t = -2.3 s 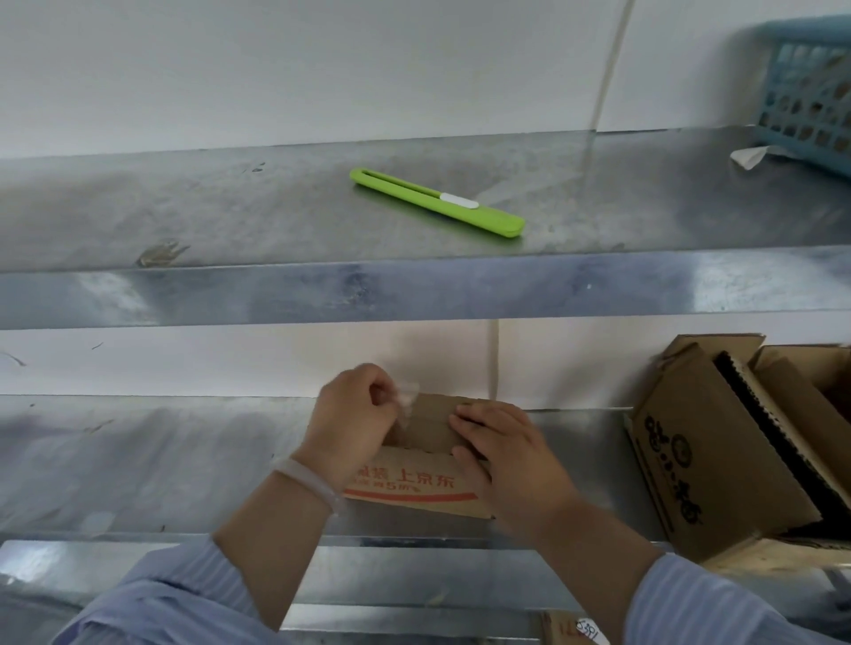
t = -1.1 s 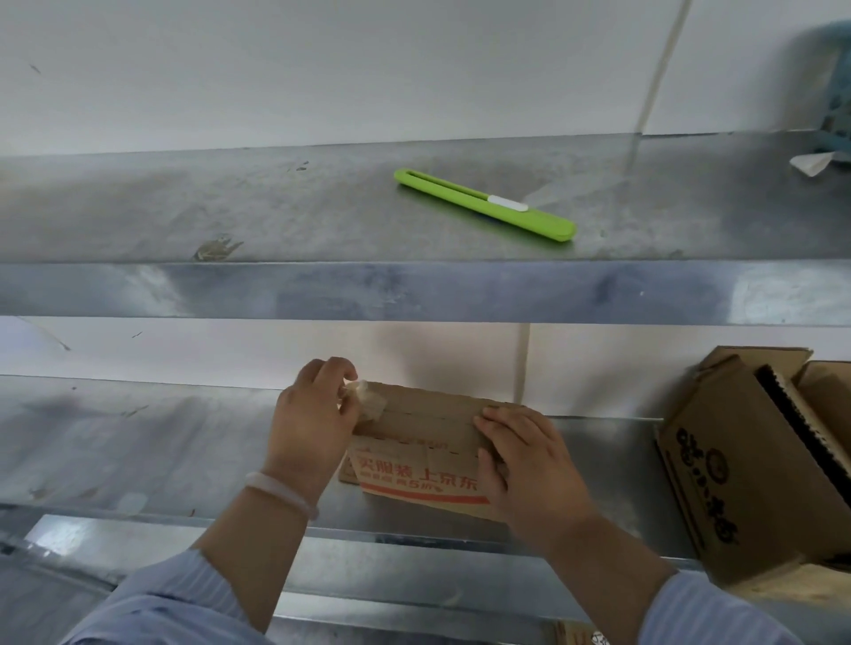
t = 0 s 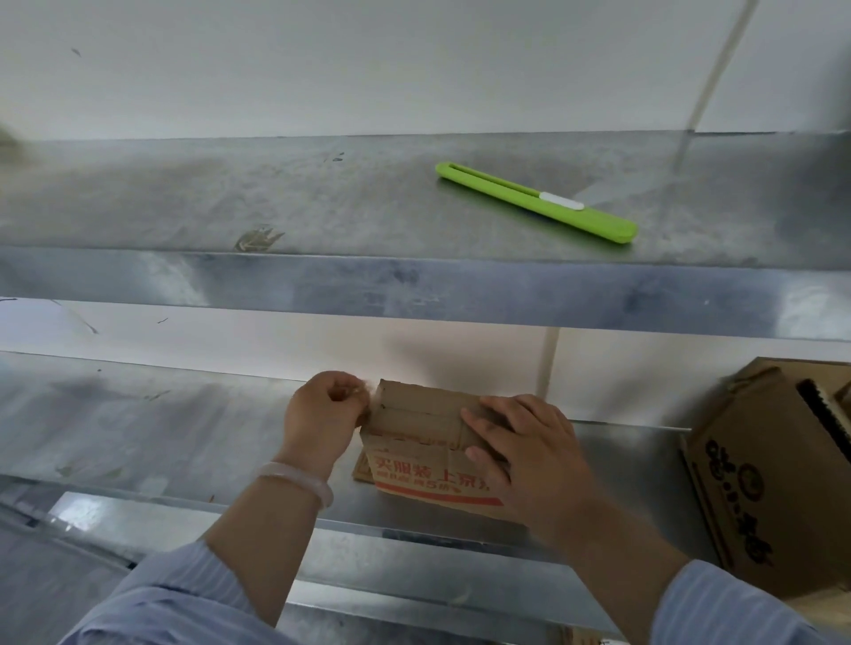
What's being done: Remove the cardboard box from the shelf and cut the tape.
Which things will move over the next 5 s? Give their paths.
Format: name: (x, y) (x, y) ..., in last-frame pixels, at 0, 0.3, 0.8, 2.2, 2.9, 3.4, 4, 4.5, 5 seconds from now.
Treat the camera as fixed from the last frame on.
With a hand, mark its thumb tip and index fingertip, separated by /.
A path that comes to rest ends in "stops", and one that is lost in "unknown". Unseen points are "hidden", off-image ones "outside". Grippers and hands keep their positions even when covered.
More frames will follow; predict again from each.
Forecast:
small cardboard box with red print: (445, 447) (444, 445) (444, 447) (444, 449) (461, 444) (469, 437) (477, 438) (474, 424) (493, 453)
crumpled strip of packing tape: (366, 394) (352, 402) (367, 401) (365, 440) (300, 387) (288, 395) stops
left hand: (365, 391)/(363, 386) (353, 394)/(349, 396) (369, 400)/(363, 381) (362, 439)/(356, 442) (317, 399)/(303, 398) (372, 415)/(394, 402) (401, 444)/(426, 408) (436, 433)/(386, 380) (395, 446)/(408, 396)
right hand: (473, 445)/(472, 418) (474, 445)/(472, 418) (474, 446)/(474, 419) (476, 448)/(474, 421) (521, 451)/(538, 404) (550, 440)/(557, 419) (553, 445)/(535, 416) (521, 438)/(559, 393) (600, 438)/(584, 404)

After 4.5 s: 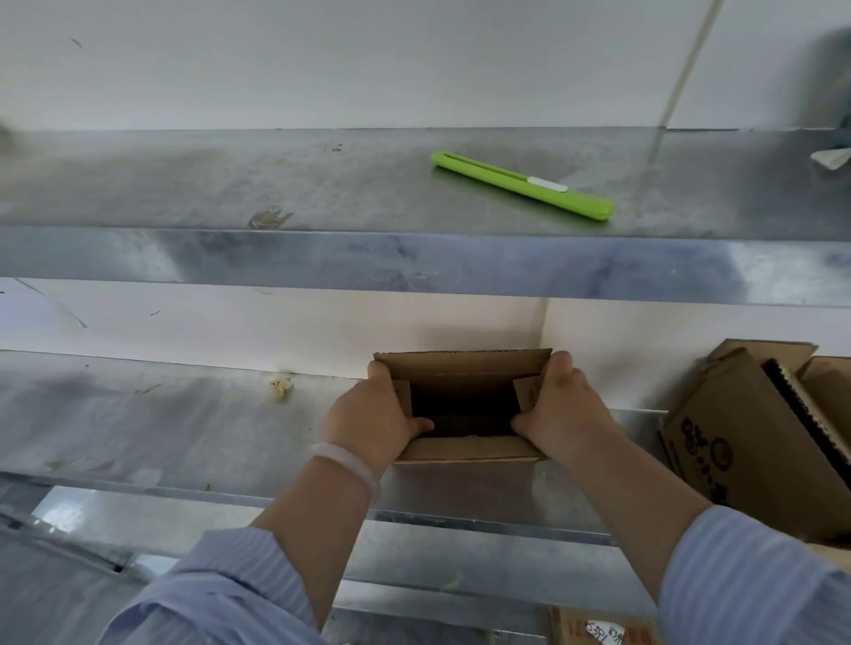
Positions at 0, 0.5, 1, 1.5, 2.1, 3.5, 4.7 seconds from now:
small cardboard box with red print: (465, 406) (485, 431) (505, 475) (490, 474) (480, 466) (486, 469) (42, 495)
left hand: (429, 415)/(380, 366) (390, 427)/(402, 380) (428, 508)/(448, 482) (468, 498)/(436, 457) (467, 463)/(432, 403) (450, 478)/(425, 426) (36, 549)/outside
right hand: (510, 418)/(545, 375) (583, 416)/(567, 384) (551, 507)/(568, 439) (528, 493)/(537, 430) (496, 475)/(526, 448) (524, 488)/(555, 430) (140, 507)/(189, 416)

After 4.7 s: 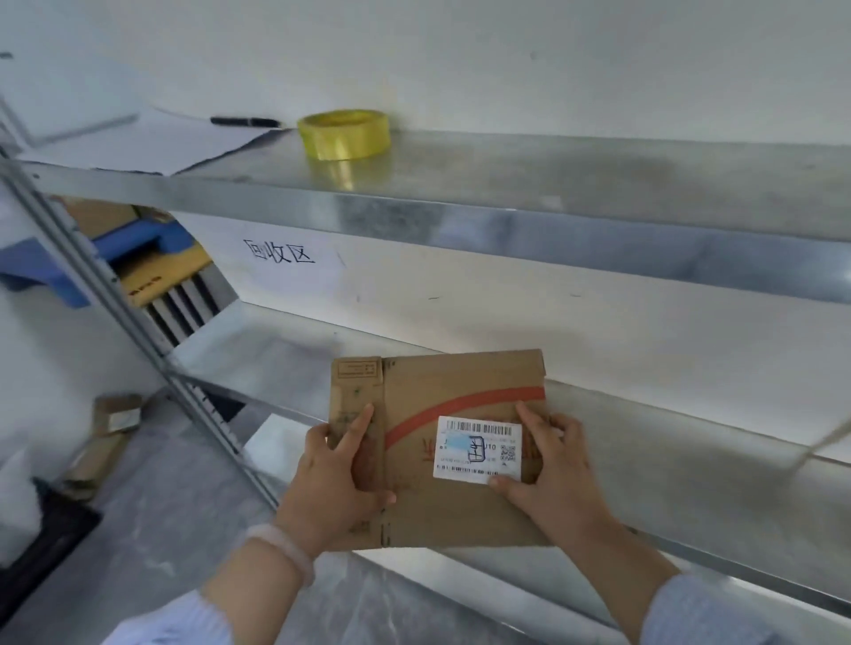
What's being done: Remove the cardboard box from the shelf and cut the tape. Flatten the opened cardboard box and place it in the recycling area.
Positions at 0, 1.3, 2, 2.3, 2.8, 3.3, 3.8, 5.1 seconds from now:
small cardboard box with red print: (439, 450) (226, 338) (224, 329) (226, 322) hidden hidden hidden hidden
left hand: (397, 492)/(364, 398) (215, 357)/(212, 314) (240, 349)/(249, 315) (289, 340)/(316, 314) (548, 492)/(600, 440) outside outside outside
right hand: (488, 478)/(519, 403) (253, 369)/(300, 335) (268, 353)/(306, 329) (296, 359)/(355, 339) (551, 572)/(692, 549) outside outside outside

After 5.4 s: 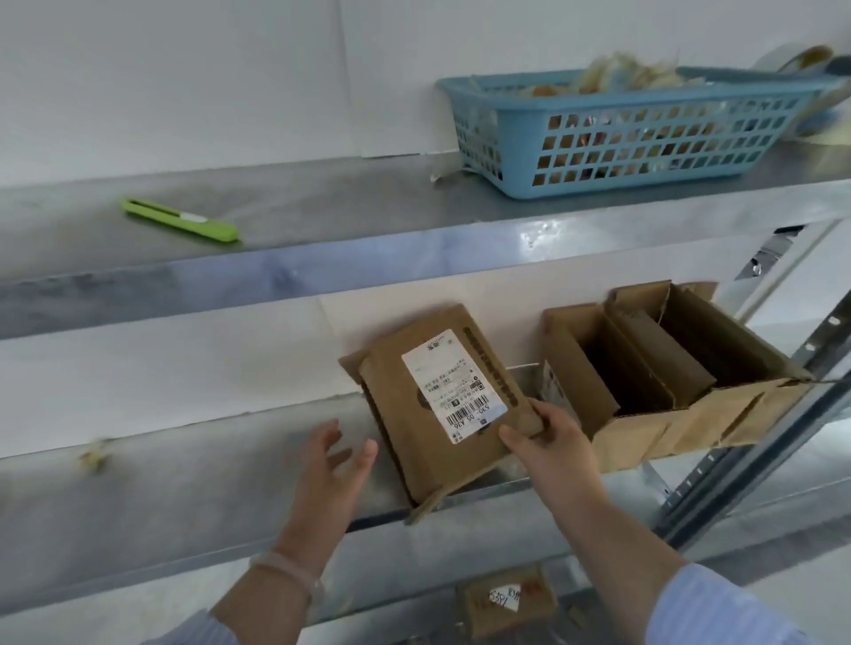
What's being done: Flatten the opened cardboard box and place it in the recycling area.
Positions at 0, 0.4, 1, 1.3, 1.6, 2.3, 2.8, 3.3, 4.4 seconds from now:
cardboard box with black logo and white label: (441, 406) (380, 436) (351, 421) (390, 424) (399, 424) (392, 422) (382, 429) (373, 438) (371, 449)
left hand: (383, 437)/(348, 421) (323, 402)/(298, 365) (292, 441)/(278, 402) (327, 449)/(320, 417) (325, 452)/(323, 445) (298, 430)/(295, 439) (302, 422)/(298, 397) (293, 451)/(288, 430) (292, 402)/(305, 406)
right hand: (502, 424)/(518, 398) (439, 449)/(428, 397) (317, 448)/(332, 382) (348, 451)/(356, 394) (359, 461)/(360, 399) (355, 458)/(357, 398) (323, 453)/(342, 409) (313, 459)/(336, 421) (317, 436)/(328, 424)

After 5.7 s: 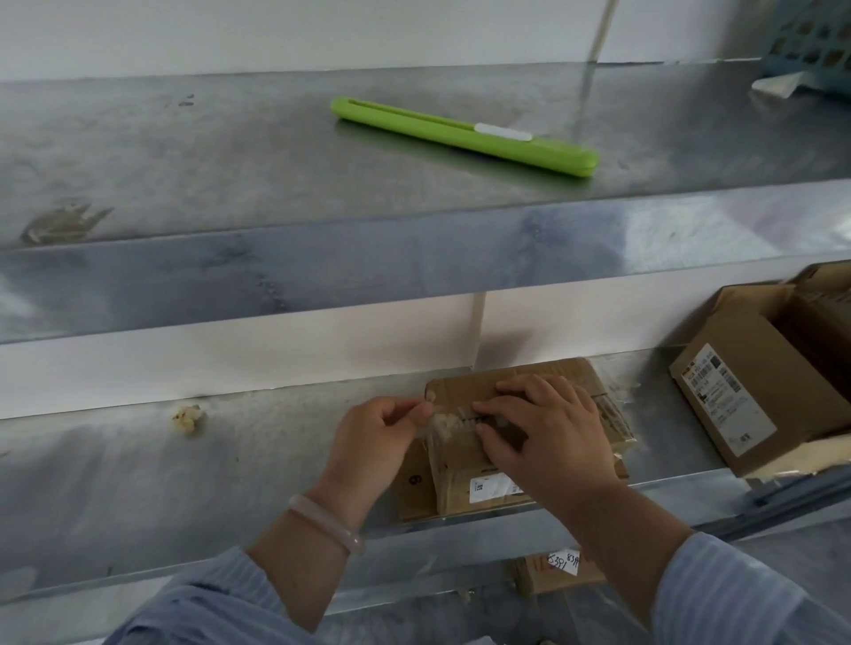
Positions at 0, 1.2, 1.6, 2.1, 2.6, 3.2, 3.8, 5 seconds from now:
cardboard box with black logo and white label: (521, 436) (491, 423) (488, 421) (487, 422) (485, 423) (488, 440) (483, 436) (482, 431)
left hand: (433, 401)/(432, 405) (519, 413)/(509, 377) (513, 410)/(507, 378) (509, 412)/(507, 380) (514, 413)/(507, 380) (502, 434)/(515, 400) (500, 433)/(513, 398) (498, 429)/(511, 395)
right hand: (480, 425)/(479, 412) (586, 448)/(578, 441) (583, 435)/(580, 436) (579, 440)/(580, 442) (579, 439)/(582, 451) (566, 387)/(541, 396) (568, 395)/(562, 406) (561, 398)/(577, 403)

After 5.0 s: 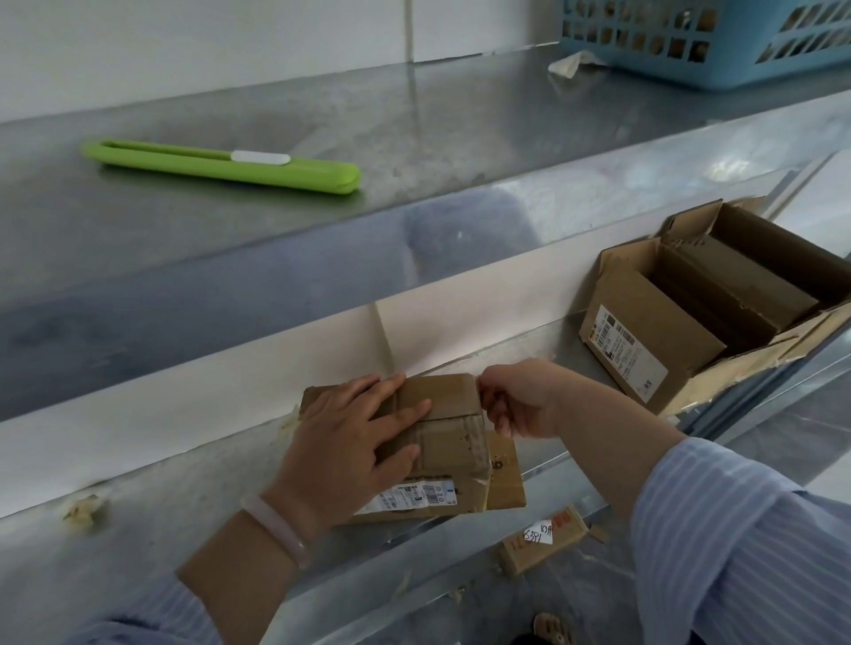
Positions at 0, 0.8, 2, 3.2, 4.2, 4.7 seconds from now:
cardboard box with black logo and white label: (402, 446) (399, 452) (383, 420) (382, 420) (384, 422) (387, 425)
left hand: (413, 441)/(423, 401) (407, 451)/(424, 410) (407, 402)/(403, 366) (406, 399)/(402, 365) (405, 408)/(403, 373) (405, 415)/(406, 381)
right hand: (476, 390)/(488, 393) (470, 385)/(465, 391) (461, 421)/(474, 416) (466, 421)/(466, 427) (499, 373)/(500, 375) (479, 374)/(487, 357)

